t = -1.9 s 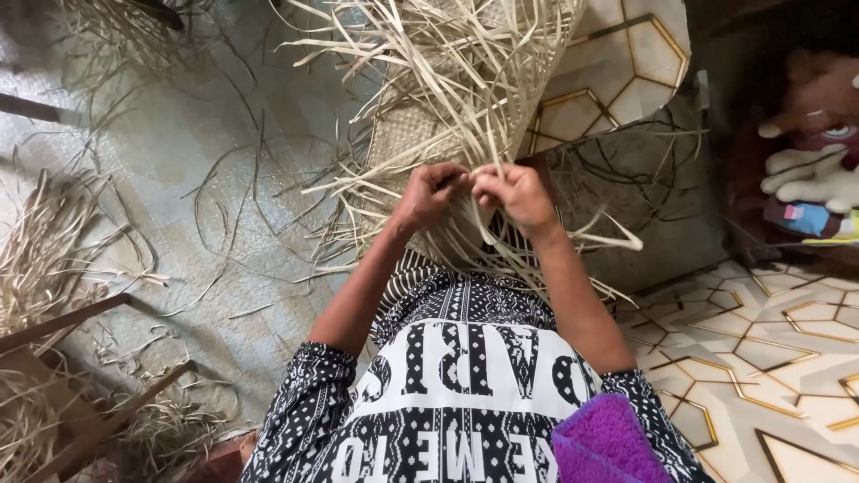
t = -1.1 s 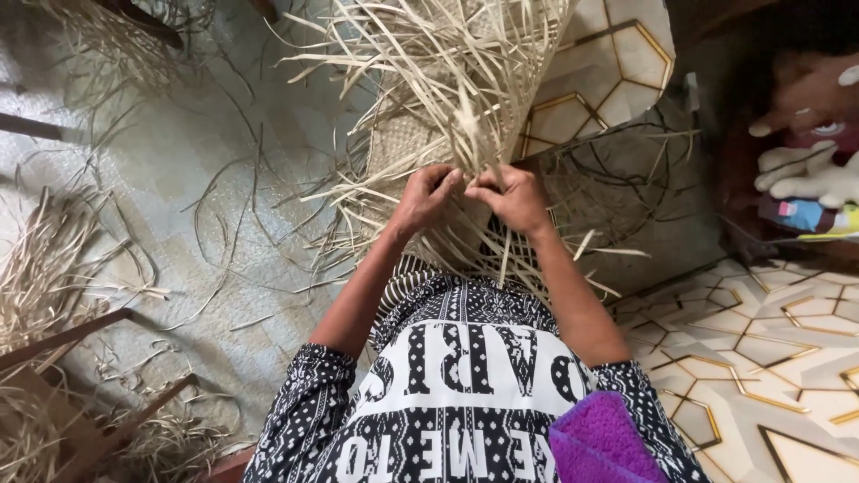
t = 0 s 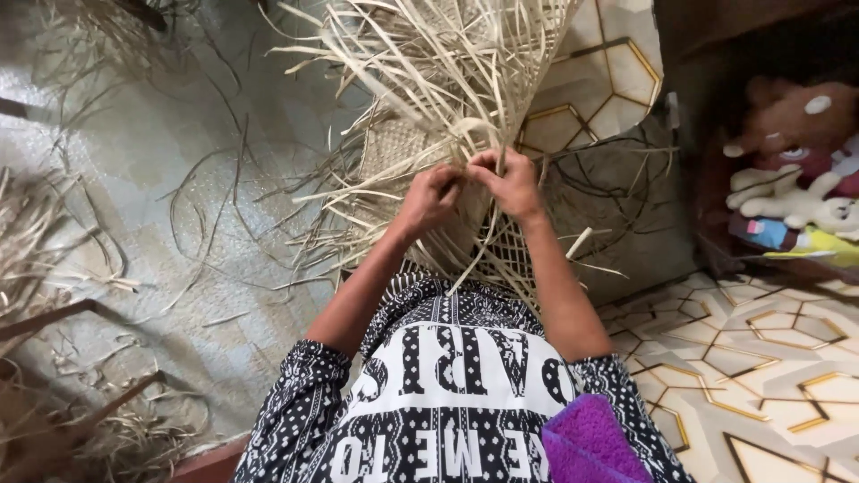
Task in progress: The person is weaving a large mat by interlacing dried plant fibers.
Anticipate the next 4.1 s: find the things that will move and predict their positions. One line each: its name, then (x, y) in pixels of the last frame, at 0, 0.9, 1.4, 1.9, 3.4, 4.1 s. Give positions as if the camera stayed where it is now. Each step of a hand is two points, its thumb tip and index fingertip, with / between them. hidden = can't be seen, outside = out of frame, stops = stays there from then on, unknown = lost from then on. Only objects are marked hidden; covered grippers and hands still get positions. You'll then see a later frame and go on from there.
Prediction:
left hand: (463, 190)/(466, 180) (468, 186)/(464, 190) (470, 185)/(467, 183) (467, 182)/(469, 178) (476, 177)/(481, 178) (487, 180)/(483, 182)
right hand: (462, 174)/(468, 166) (470, 195)/(477, 206) (462, 169)/(473, 142) (480, 177)/(486, 184) (469, 169)/(479, 164) (490, 160)/(491, 164)

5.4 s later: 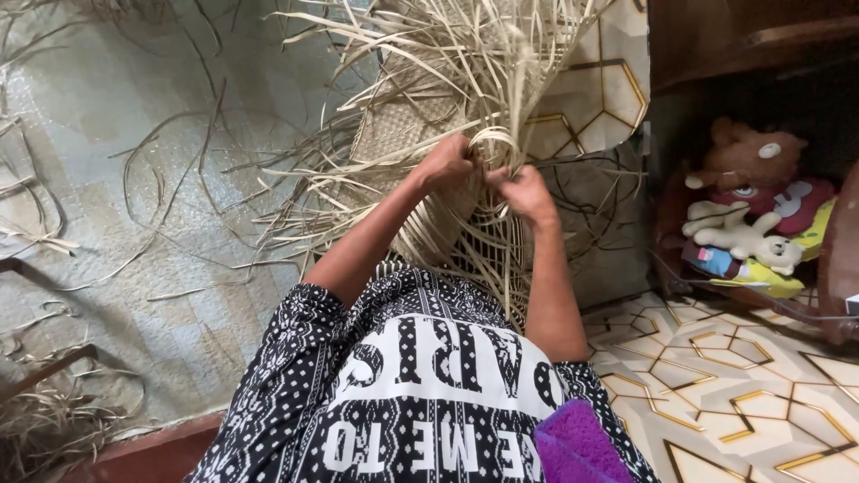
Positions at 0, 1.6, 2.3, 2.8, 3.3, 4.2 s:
right hand: (490, 176)/(488, 182) (494, 166)/(493, 173) (482, 149)/(487, 144) (490, 198)/(495, 198) (468, 238)/(487, 185) (515, 315)/(526, 279)

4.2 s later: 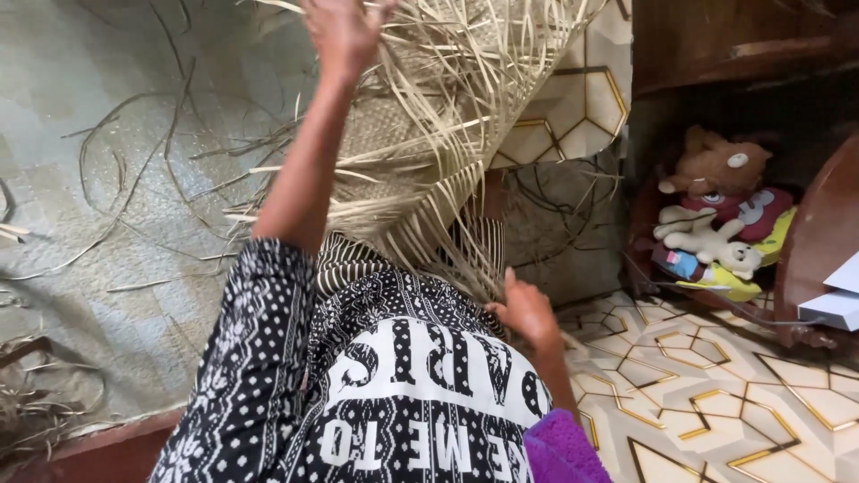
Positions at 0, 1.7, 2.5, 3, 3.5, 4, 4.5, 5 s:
right hand: (496, 310)/(508, 276) (737, 341)/(742, 343) (636, 192)/(621, 184) (480, 144)/(501, 148) (481, 140)/(505, 145) (496, 135)/(524, 120) (451, 157)/(451, 162) (461, 172)/(465, 173)

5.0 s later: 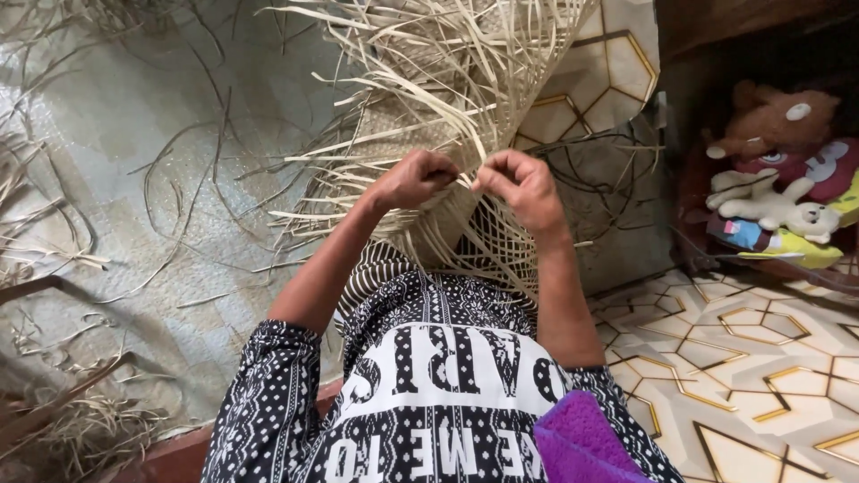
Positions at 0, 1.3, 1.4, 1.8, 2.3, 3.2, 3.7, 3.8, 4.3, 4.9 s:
woven straw mat with loose fiber ends: (440, 123) (462, 120) (458, 119) (454, 113) (448, 122) (447, 123) (444, 122) (444, 122) (443, 110) (447, 107)
left hand: (450, 185)/(456, 187) (469, 178)/(472, 174) (465, 173)/(470, 167) (468, 168)/(469, 167) (474, 173)/(469, 174) (471, 168)/(465, 175) (473, 174)/(467, 172) (468, 174)/(462, 171) (473, 168)/(468, 178) (479, 169)/(474, 173)
right hand: (469, 173)/(473, 174) (504, 151)/(510, 144) (481, 157)/(489, 154) (471, 179)/(477, 176) (484, 178)/(486, 183) (489, 182)/(498, 187) (489, 154)/(492, 154) (498, 136)/(502, 132) (470, 176)/(479, 174) (492, 167)/(489, 168)

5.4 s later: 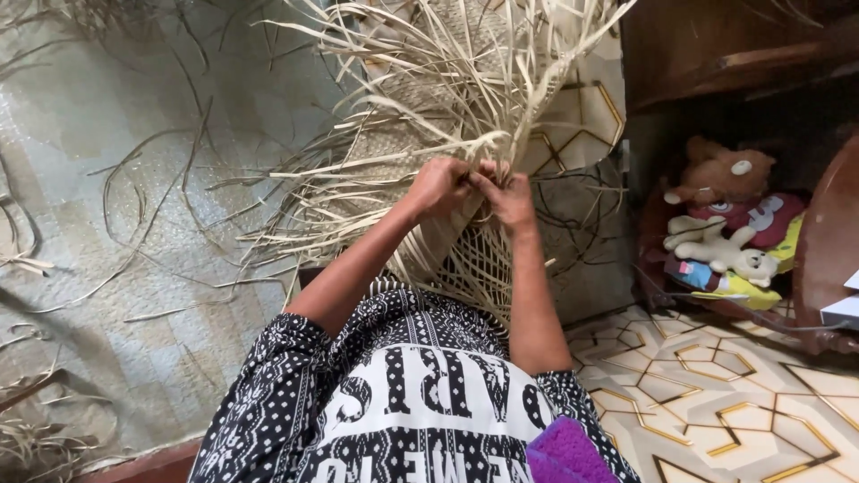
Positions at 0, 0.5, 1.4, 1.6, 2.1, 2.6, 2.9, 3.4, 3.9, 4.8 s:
right hand: (465, 174)/(473, 167) (497, 187)/(504, 188) (465, 174)/(471, 172) (468, 186)/(479, 194) (486, 183)/(488, 182) (478, 163)/(486, 163) (474, 187)/(486, 186) (497, 186)/(497, 188) (500, 154)/(508, 157) (494, 192)/(508, 181)

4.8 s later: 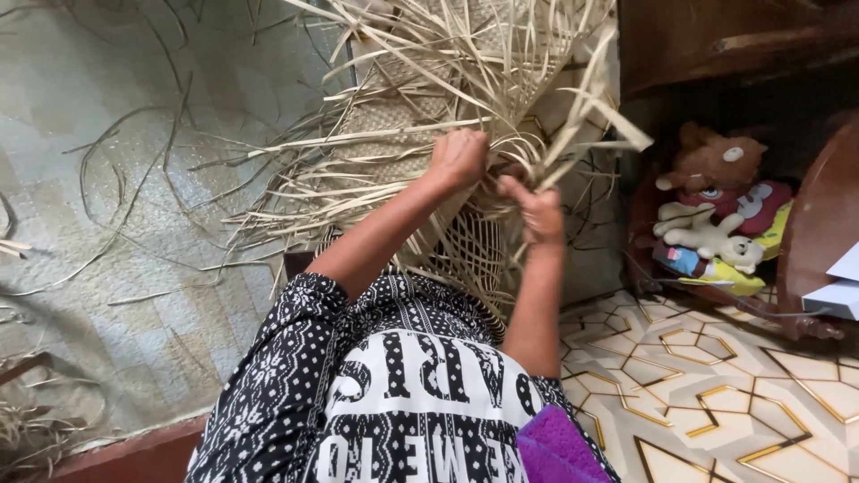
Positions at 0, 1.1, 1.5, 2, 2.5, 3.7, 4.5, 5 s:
woven straw mat with loose fiber ends: (429, 123) (426, 129) (423, 135) (420, 136) (416, 137) (416, 125) stops
left hand: (480, 158)/(475, 160) (427, 59)/(438, 76) (431, 107)/(403, 132) (432, 152)/(426, 147) (454, 148)/(445, 133) outside (481, 194)/(488, 190) (472, 153)/(479, 163)
right hand: (493, 177)/(507, 166) (489, 298)/(494, 293) (505, 299)/(534, 249) (574, 232)/(546, 210) (462, 161)/(466, 144) (489, 144)/(486, 138) (486, 155)/(477, 157) (613, 178)/(616, 183)

